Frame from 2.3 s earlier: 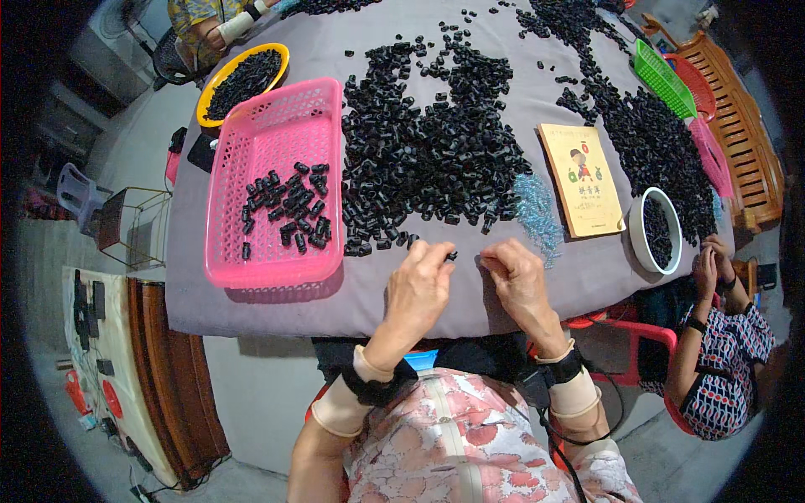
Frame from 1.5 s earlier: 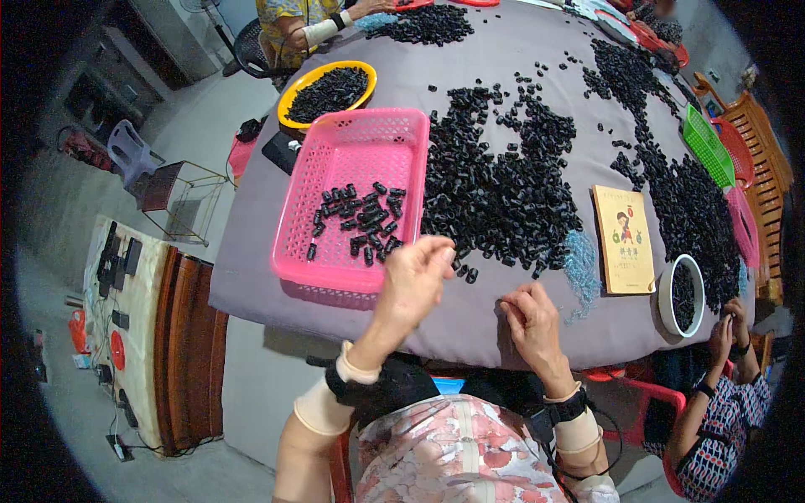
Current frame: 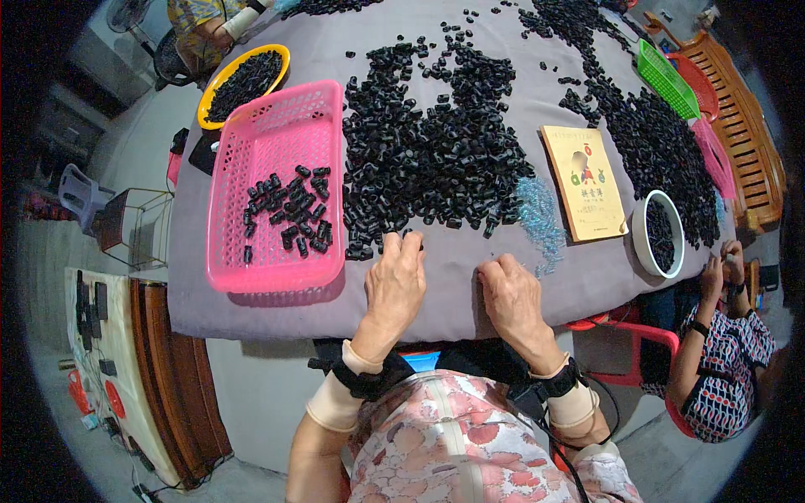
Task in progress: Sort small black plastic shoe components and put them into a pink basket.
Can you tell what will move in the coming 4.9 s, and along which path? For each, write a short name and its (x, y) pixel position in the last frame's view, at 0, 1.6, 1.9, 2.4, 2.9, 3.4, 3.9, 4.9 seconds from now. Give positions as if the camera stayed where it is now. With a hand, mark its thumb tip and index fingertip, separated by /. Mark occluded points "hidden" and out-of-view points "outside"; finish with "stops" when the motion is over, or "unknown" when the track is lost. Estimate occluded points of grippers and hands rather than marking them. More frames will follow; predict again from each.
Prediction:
small black plastic piece: (419, 246) (435, 270) (432, 264) (420, 258) stops
left hand: (422, 253)/(418, 239) (428, 268)/(431, 258) (424, 264)/(427, 256) (411, 258)/(416, 253) (412, 256)/(415, 249) stops
right hand: (488, 280)/(488, 275) (449, 281)/(448, 277) (443, 276)/(445, 270) (425, 267)/(432, 263) (447, 222)/(451, 218) (440, 239)/(443, 230) (441, 248)/(435, 243) (431, 266)/(432, 260)

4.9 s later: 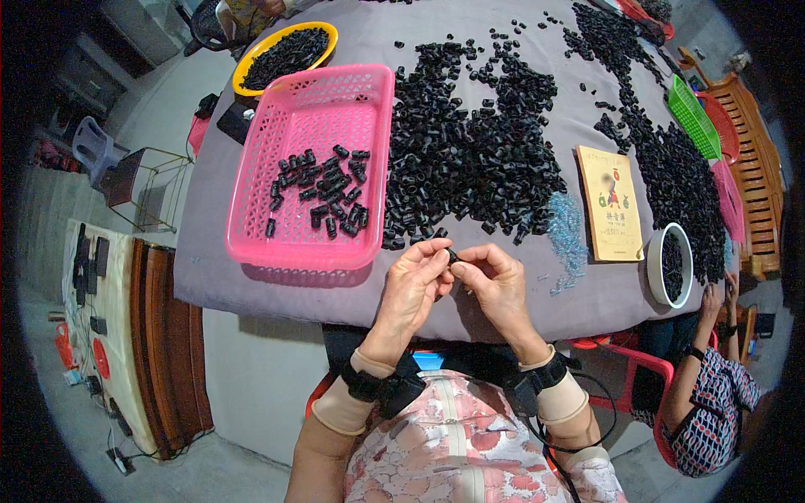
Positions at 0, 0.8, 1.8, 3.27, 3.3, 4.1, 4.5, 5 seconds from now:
left hand: (442, 251)/(446, 241) (446, 261)/(451, 246) (446, 265)/(442, 247) (371, 212)/(373, 203) (400, 227)/(404, 221) (460, 262)/(459, 252) (459, 268)/(459, 256) (451, 253)/(453, 242)
right hand: (459, 264)/(460, 259) (453, 268)/(464, 265) (448, 278)/(445, 263) (523, 277)/(519, 268) (519, 276)/(514, 267) (489, 265)/(488, 256) (479, 262)/(477, 259) (476, 269)/(476, 263)

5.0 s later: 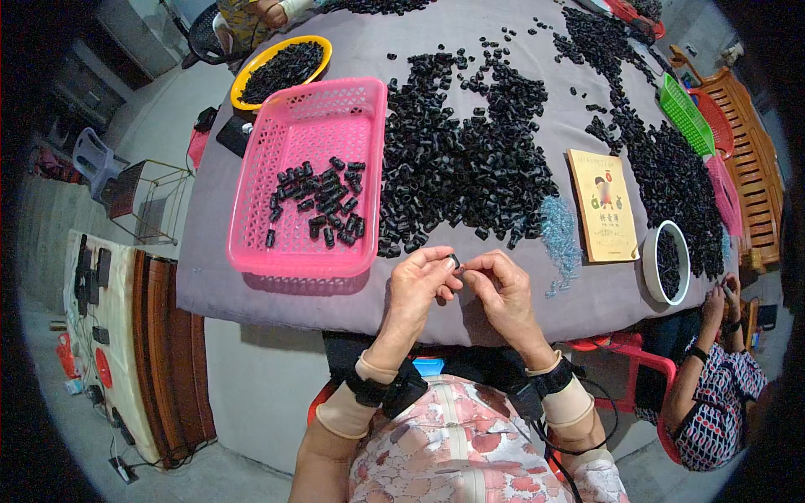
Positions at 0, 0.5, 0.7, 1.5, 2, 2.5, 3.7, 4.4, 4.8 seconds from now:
small black plastic piece: hidden hidden hidden (474, 246) (474, 246) (461, 249) (458, 255) (450, 261) (446, 261)
right hand: (471, 274)/(471, 269) (457, 272)/(463, 265) (451, 267)/(456, 260) (490, 250)/(489, 237) (493, 247)/(494, 242) (473, 258)/(468, 243) (468, 251)/(465, 246) (459, 259)/(455, 260) (450, 271)/(453, 263)

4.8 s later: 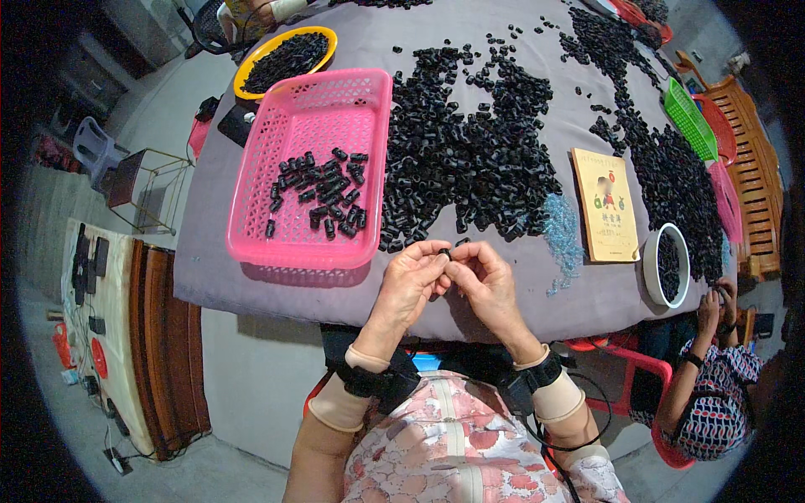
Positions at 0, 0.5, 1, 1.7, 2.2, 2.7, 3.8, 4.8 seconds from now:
small black plastic piece: (445, 254) (447, 259) (450, 262) (445, 272) hidden hidden hidden hidden
small black plastic piece: (448, 255) (449, 260) (451, 263) (447, 274) hidden hidden hidden hidden
small black plastic piece: hidden hidden hidden (459, 245) (459, 245) (458, 245) (452, 260) hidden
left hand: (443, 258)/(446, 244) (442, 256)/(440, 245) (442, 257)/(436, 245) (438, 265)/(440, 251) (310, 183)/(311, 172) (465, 257)/(458, 238) (468, 264)/(473, 253) (472, 258)/(465, 264)
right hand: (451, 266)/(454, 258) (438, 275)/(435, 255) (443, 275)/(439, 258) (464, 276)/(465, 253) (550, 287)/(559, 280) (513, 263)/(517, 250) (496, 267)/(490, 262) (484, 262)/(479, 258)

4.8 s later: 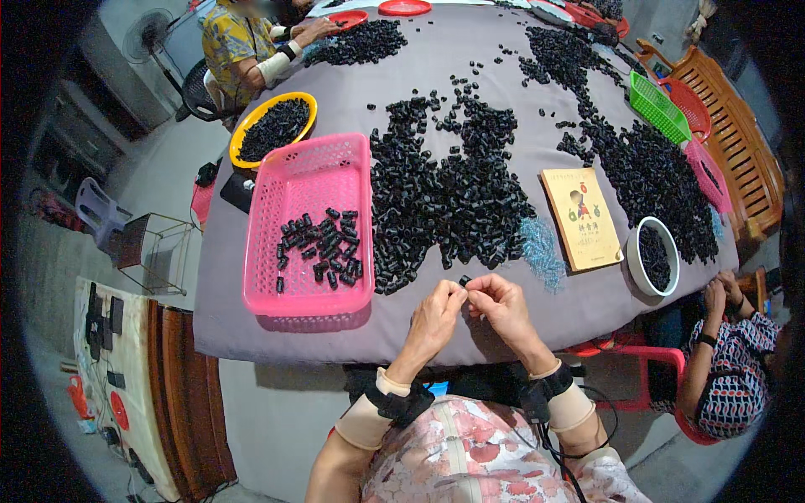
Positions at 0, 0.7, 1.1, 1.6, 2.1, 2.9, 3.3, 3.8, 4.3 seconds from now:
left hand: (460, 290)/(456, 296) (456, 288)/(456, 300) (450, 286)/(453, 298) (454, 298)/(456, 285) (459, 309)/(457, 284) (459, 312)/(456, 298) (459, 308)/(460, 297) (452, 301)/(455, 290) (447, 301)/(452, 293)
right hand: (471, 292)/(467, 289) (469, 292)/(468, 286) (486, 289)/(486, 280) (476, 294)/(473, 290) (471, 300)/(469, 295) (471, 301)/(467, 296) (472, 303)/(464, 294) (466, 298)/(457, 290) (463, 303)/(449, 290)

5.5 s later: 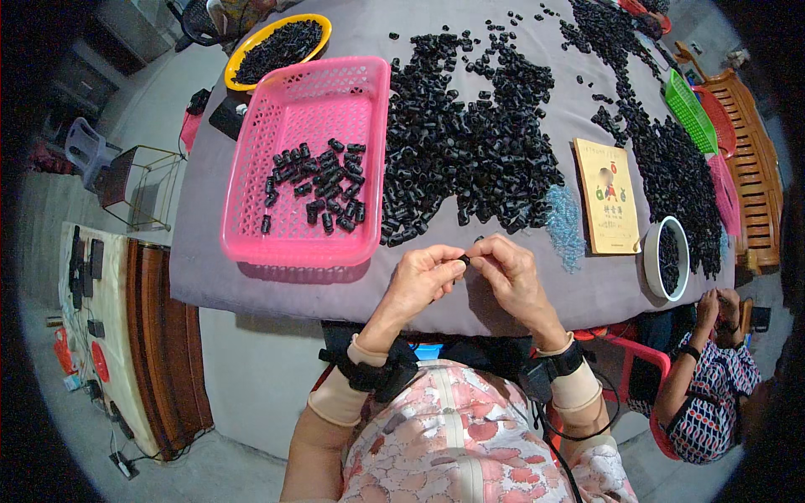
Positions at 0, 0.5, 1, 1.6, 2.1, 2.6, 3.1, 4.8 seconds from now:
small black plastic piece: (464, 259) (453, 255) (453, 249) (453, 250) (455, 249) (453, 246) (454, 249) (455, 268)
small black plastic piece: hidden hidden hidden hidden hidden (462, 220) (458, 250) (458, 269)
left hand: (462, 264)/(465, 257) (452, 256)/(458, 250) (450, 254)/(455, 248) (451, 254)/(456, 249) (451, 254)/(456, 248) (449, 251)/(455, 243) (450, 255)/(455, 247) (451, 264)/(455, 254)
right hand: (477, 260)/(474, 255) (471, 268)/(459, 250) (465, 221)/(462, 209) (485, 223)/(482, 212) (468, 222)/(461, 212) (469, 227)/(466, 214) (468, 248)/(461, 240) (448, 279)/(456, 267)

